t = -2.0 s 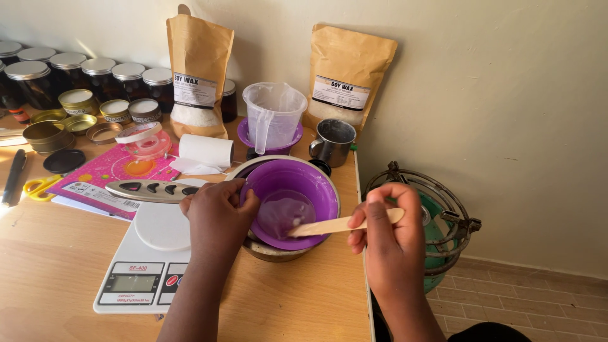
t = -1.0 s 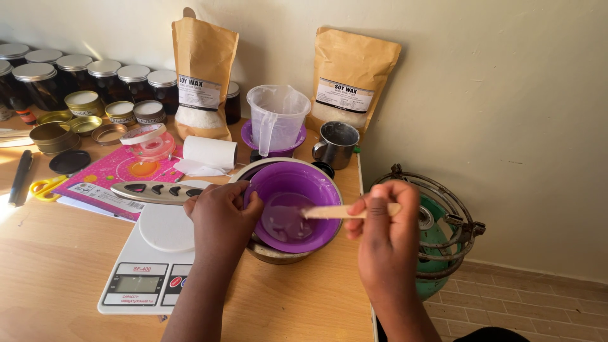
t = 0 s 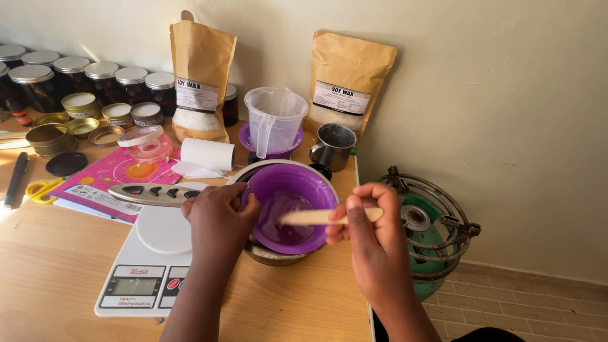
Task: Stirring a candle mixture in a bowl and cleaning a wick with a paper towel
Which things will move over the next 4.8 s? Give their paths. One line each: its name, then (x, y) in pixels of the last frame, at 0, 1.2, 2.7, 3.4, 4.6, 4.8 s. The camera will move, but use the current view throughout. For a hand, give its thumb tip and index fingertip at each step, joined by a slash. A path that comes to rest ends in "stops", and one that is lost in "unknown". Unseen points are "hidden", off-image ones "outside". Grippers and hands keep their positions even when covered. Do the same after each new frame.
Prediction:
wooden stirring stick: (329, 218) (320, 218) (351, 217) (334, 227) (332, 225) (335, 206)
right hand: (356, 204)/(351, 198) (346, 210)/(345, 200) (376, 200)/(380, 193) (367, 202)/(362, 201) (359, 208)/(359, 204) (351, 203)/(354, 195)

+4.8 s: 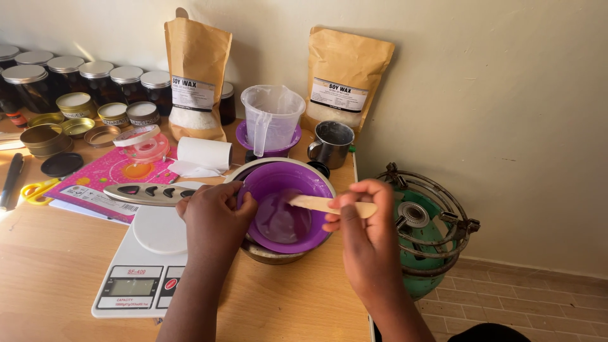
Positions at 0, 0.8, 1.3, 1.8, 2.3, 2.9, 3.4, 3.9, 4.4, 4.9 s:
wooden stirring stick: (332, 205) (350, 219) (343, 220) (337, 210) (352, 223) (342, 217) (345, 215) (358, 220) (349, 225) (339, 219)
right hand: (348, 202)/(351, 194) (377, 200)/(379, 197) (365, 206)/(361, 198) (365, 203)/(365, 196) (378, 205)/(375, 201) (369, 204)/(364, 200) (378, 203)/(374, 200) (388, 202)/(384, 200) (377, 200)/(374, 202) (363, 208)/(360, 202)

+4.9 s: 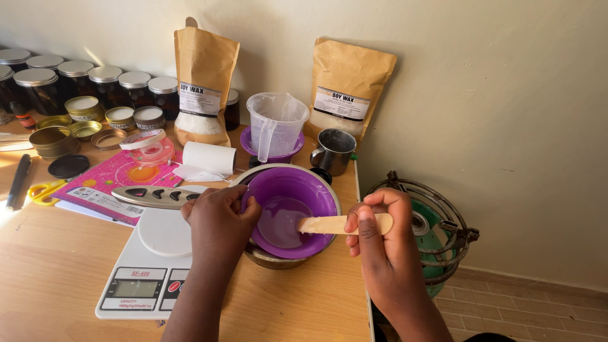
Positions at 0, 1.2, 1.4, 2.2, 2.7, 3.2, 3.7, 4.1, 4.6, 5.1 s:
wooden stirring stick: (344, 224) (350, 216) (345, 221) (357, 225) (358, 224) (354, 225) (347, 221) (350, 219) (364, 218) (353, 221)
right hand: (367, 213)/(364, 207) (372, 211)/(369, 207) (361, 216)/(357, 214) (380, 211)/(376, 211) (382, 206)/(377, 210) (380, 206)/(373, 208) (368, 208)/(363, 209) (381, 203)/(377, 203) (389, 199)/(386, 196) (378, 202)/(372, 204)

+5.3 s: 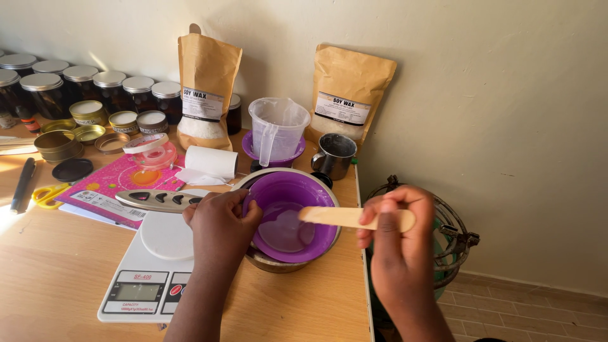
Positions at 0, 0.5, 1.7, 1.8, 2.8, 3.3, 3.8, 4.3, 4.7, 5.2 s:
wooden stirring stick: (354, 218) (339, 219) (335, 215) (339, 220) (347, 147) stops
purple plastic bowl: (290, 217) (291, 215) (285, 210) (286, 209) (295, 204) (294, 202) (294, 202) (294, 202) (290, 207) (285, 215)
left hand: (249, 207)/(243, 222) (251, 208)/(244, 223) (245, 204)/(250, 193) (245, 204)/(251, 194) (243, 187)/(242, 178) (242, 185)/(237, 193) (166, 184)/(146, 175) (179, 185)/(132, 212) (178, 192)/(171, 189) (174, 192)/(168, 189)
right hand: (386, 208)/(384, 203) (357, 217)/(363, 208) (364, 232)/(354, 219) (366, 232)/(355, 222) (373, 144)/(382, 144) (388, 158)/(396, 161) (359, 158)/(354, 160) (349, 175)/(319, 177) (356, 191)/(323, 188) (323, 213)/(313, 205)

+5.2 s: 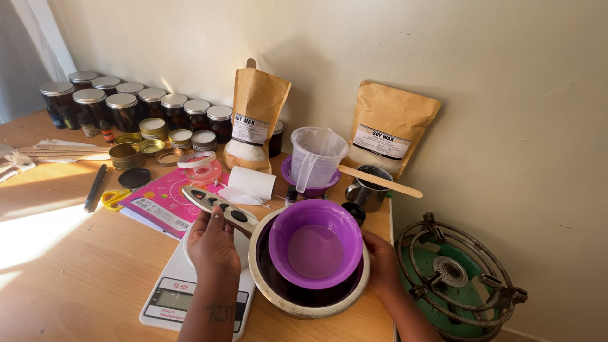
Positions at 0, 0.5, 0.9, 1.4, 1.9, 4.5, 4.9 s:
clear lighter with blue top: hidden hidden (367, 248) (385, 229) (436, 224) (438, 244) (464, 254)
left hand: (216, 209)/(211, 205) (218, 210)/(208, 208) (207, 208)/(167, 212) (359, 245)/(329, 224) (424, 255)/(415, 216) (431, 256)/(427, 254) (464, 269)/(462, 270)
right hand: (353, 245)/(344, 236) (343, 249)/(342, 233) (356, 249)/(358, 230) (389, 239)/(393, 228) (446, 227)/(446, 216) (419, 332)/(459, 318) (483, 249)/(460, 245)

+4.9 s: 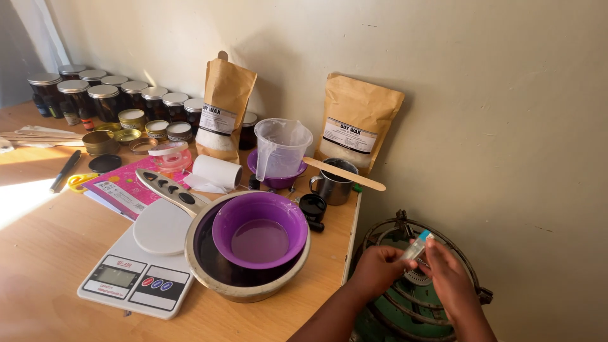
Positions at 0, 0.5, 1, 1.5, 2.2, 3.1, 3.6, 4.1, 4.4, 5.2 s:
purple plastic bowl: (259, 230) (259, 230) (259, 230) (259, 230) (259, 230) (259, 230) (259, 230) (259, 230) (259, 230) (245, 242)
clear lighter with blue top: (416, 247) (437, 256) (430, 258) (428, 263) hidden (401, 248) (358, 237) hidden hidden (323, 230)
left hand: (415, 263)/(415, 264) (393, 246)/(394, 251) (388, 245)/(388, 253) (389, 245)/(389, 254) (388, 243)/(389, 254) (408, 253)/(402, 247) (363, 230)/(346, 222) (348, 238)/(353, 223) (151, 198)/(143, 182) (163, 179)/(170, 180)
right hand: (430, 241)/(414, 238) (441, 250)/(431, 264) (423, 259)/(431, 270) (419, 262)/(422, 271) (429, 258)/(425, 287) (397, 268)/(401, 246) (367, 263)/(368, 247) (344, 245)/(335, 260) (320, 228)/(312, 231) (311, 245)/(306, 235)

